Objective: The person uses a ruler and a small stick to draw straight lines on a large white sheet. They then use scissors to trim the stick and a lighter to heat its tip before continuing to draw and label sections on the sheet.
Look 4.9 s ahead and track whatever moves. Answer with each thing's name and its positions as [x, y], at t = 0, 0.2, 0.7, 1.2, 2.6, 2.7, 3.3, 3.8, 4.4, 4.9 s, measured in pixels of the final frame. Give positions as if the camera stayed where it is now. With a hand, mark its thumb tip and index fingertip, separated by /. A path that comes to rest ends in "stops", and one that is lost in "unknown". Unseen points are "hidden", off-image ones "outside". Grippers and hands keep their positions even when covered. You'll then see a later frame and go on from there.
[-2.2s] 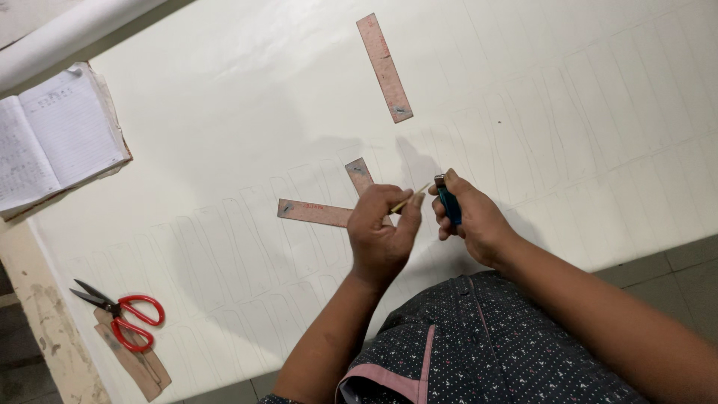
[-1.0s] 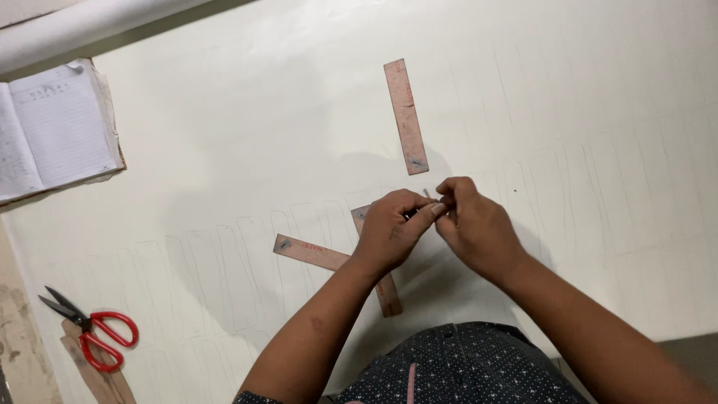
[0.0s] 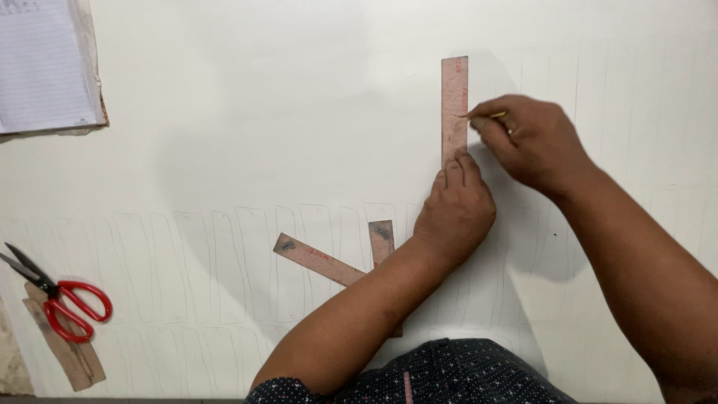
thin yellow stick: [485, 116] [481, 110] [466, 139] [462, 167] [489, 39] [496, 37] [487, 141] [491, 189] [464, 191] hidden
pinkish-brown ruler strip: [454, 114] [454, 114] [454, 114] [454, 114] [454, 114] [454, 114] [454, 114] [454, 114] [454, 114] [407, 124]
left hand: [467, 183]/[461, 160] [466, 186]/[463, 162] [488, 205]/[490, 163] [490, 222]/[493, 195] [462, 166]/[464, 160] [454, 164]/[461, 147] [450, 171]/[454, 132] [450, 167]/[453, 130] [450, 166]/[453, 128] [411, 166]/[423, 135]
right hand: [480, 115]/[480, 108] [477, 108]/[478, 103] [463, 146]/[461, 137] [456, 185]/[455, 179] [475, 34]/[477, 34] [483, 32]/[484, 33] [486, 140]/[486, 136] [491, 191]/[489, 187] [467, 198]/[462, 190] [534, 175]/[511, 166]

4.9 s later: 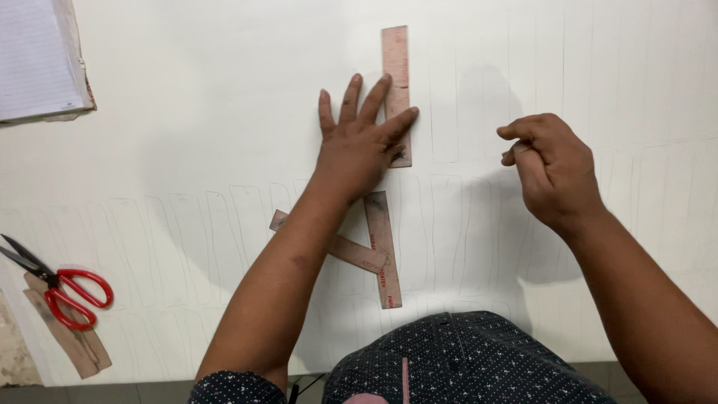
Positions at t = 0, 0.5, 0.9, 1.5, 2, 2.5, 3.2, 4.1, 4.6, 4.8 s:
thin yellow stick: hidden hidden hidden hidden hidden hidden [449, 159] [449, 163] [441, 140] [438, 131]
pinkish-brown ruler strip: [397, 97] [399, 94] [405, 96] [413, 97] [414, 97] [416, 96] [424, 90] stops
left hand: [404, 146]/[415, 114] [412, 159]/[411, 97] [410, 163]/[394, 93] [419, 160]/[403, 93] [415, 156]/[404, 99] [419, 154]/[407, 97] [428, 150]/[425, 105] [428, 143]/[428, 102] [479, 180]/[485, 145] [482, 177]/[488, 144]
right hand: [527, 147]/[503, 140] [465, 150]/[453, 134] [454, 156]/[427, 136] [452, 159]/[429, 136] [433, 171]/[429, 139] [445, 154]/[437, 134] [459, 160]/[455, 157] [455, 168]/[456, 163] [428, 151]/[433, 146] [430, 152]/[435, 148]

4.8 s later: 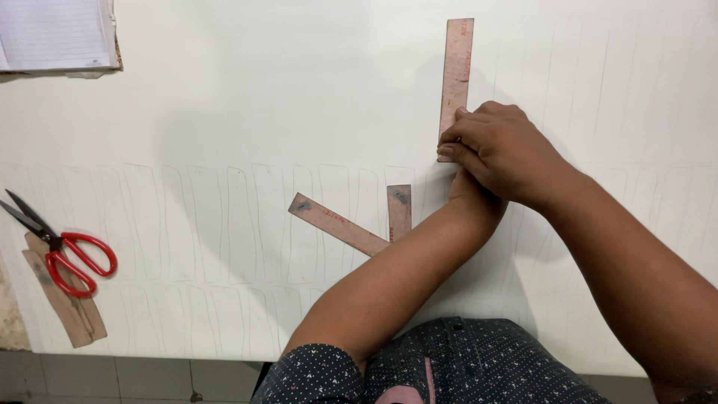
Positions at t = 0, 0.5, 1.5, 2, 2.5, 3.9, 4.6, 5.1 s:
thin yellow stick: [454, 134] [449, 110] [463, 15] [471, 12] [520, 15] hidden hidden [457, 146]
pinkish-brown ruler strip: [455, 90] [455, 90] [455, 90] [455, 90] [454, 84] [422, 94] [424, 93] [430, 91]
left hand: [489, 185]/[498, 153] [476, 171]/[480, 138] [472, 134]/[467, 144] [470, 132]/[465, 142] [463, 134]/[469, 97] [415, 142]/[412, 95] [415, 142]/[415, 97] [421, 143]/[418, 96]
right hand: [444, 154]/[449, 151] [450, 97]/[454, 98] [447, 3]/[452, 6] outside/[466, 1] outside [427, 152]/[434, 101] [448, 127]/[448, 101] [456, 143]/[451, 142]

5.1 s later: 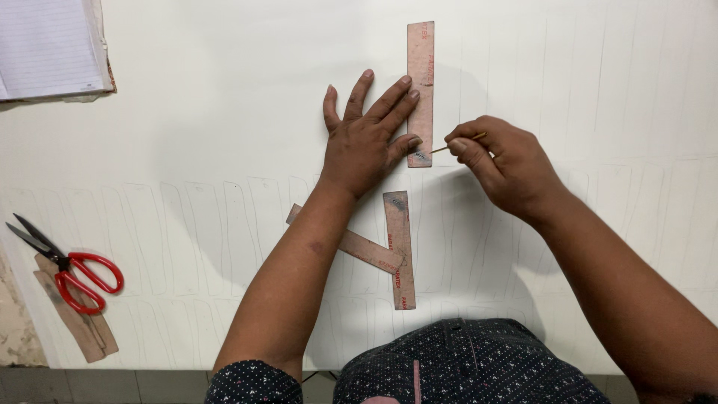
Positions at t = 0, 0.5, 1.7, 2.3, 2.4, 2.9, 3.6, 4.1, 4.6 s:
thin yellow stick: [458, 144] [437, 167] [432, 139] [440, 44] [445, 21] [439, 6] hidden hidden hidden
pinkish-brown ruler strip: [421, 95] [421, 95] [421, 95] [421, 95] [421, 95] [421, 95] [416, 87] [413, 84] [365, 97]
left hand: [422, 142]/[417, 95] [423, 139]/[419, 94] [486, 160]/[493, 122] [458, 142]/[456, 107] [453, 137]/[453, 106] [447, 129]/[450, 102] [429, 138]/[417, 111] [410, 112]/[398, 69] [364, 107]/[360, 65]
right hand: [456, 141]/[452, 140] [439, 174]/[434, 168] [424, 153]/[428, 148] [427, 39]/[434, 47] [425, 19]/[429, 30] outside [564, 89]/[548, 67] [484, 151]/[505, 109] [471, 137]/[495, 95]

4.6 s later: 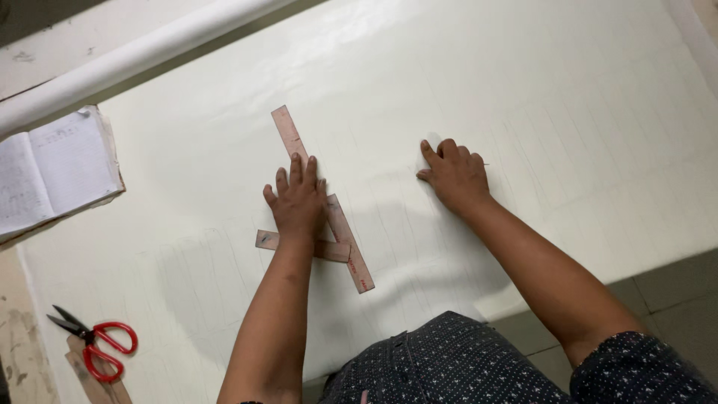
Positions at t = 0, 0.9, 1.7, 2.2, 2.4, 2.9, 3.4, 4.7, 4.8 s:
thin yellow stick: hidden hidden [532, 118] [473, 138] [486, 92] [463, 102] [467, 100] [458, 99] [485, 83]
pinkish-brown ruler strip: [297, 151] [288, 166] stops
left hand: [323, 175]/[312, 147] [305, 268]/[291, 237] [310, 282]/[295, 257] [320, 281]/[303, 251] [337, 269]/[320, 239] [323, 283]/[308, 254] stops
right hand: [410, 169]/[416, 135] [526, 301]/[515, 315] [512, 109]/[505, 104] [454, 130]/[446, 109] [463, 93]/[456, 85] [452, 110]/[449, 105] [454, 108]/[451, 104] [444, 109]/[443, 104] [464, 92]/[464, 86]

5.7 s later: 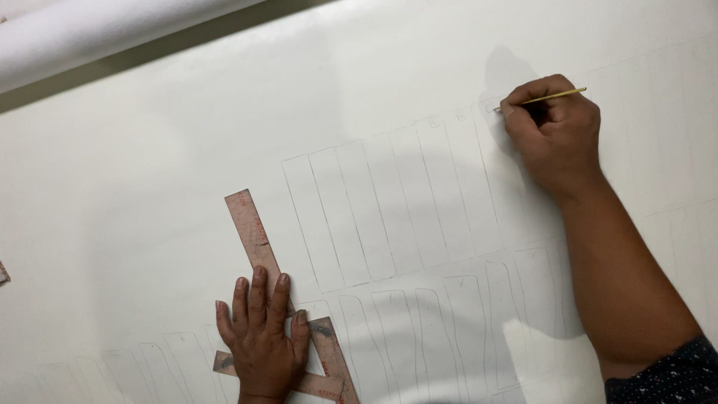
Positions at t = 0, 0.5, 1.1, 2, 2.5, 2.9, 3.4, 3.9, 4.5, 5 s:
thin yellow stick: [541, 99] [574, 95] [562, 101] [597, 95] [591, 92] [670, 88] [621, 88] [673, 111] [609, 213] hidden
left hand: [300, 312]/[283, 277] [300, 311]/[282, 276] [297, 314]/[278, 281] [289, 311]/[271, 278] [293, 314]/[275, 280] [292, 308]/[273, 275] [291, 308]/[271, 276] [290, 305]/[272, 271] [294, 281]/[277, 247] [298, 274]/[281, 238]
right hand: [507, 108]/[509, 106] [533, 97]/[541, 94] [531, 104]/[534, 103] [565, 95]/[573, 90] [561, 95]/[562, 94] [625, 86]/[640, 79] [582, 90]/[590, 84] [630, 112]/[643, 105] [600, 203]/[568, 212] outside

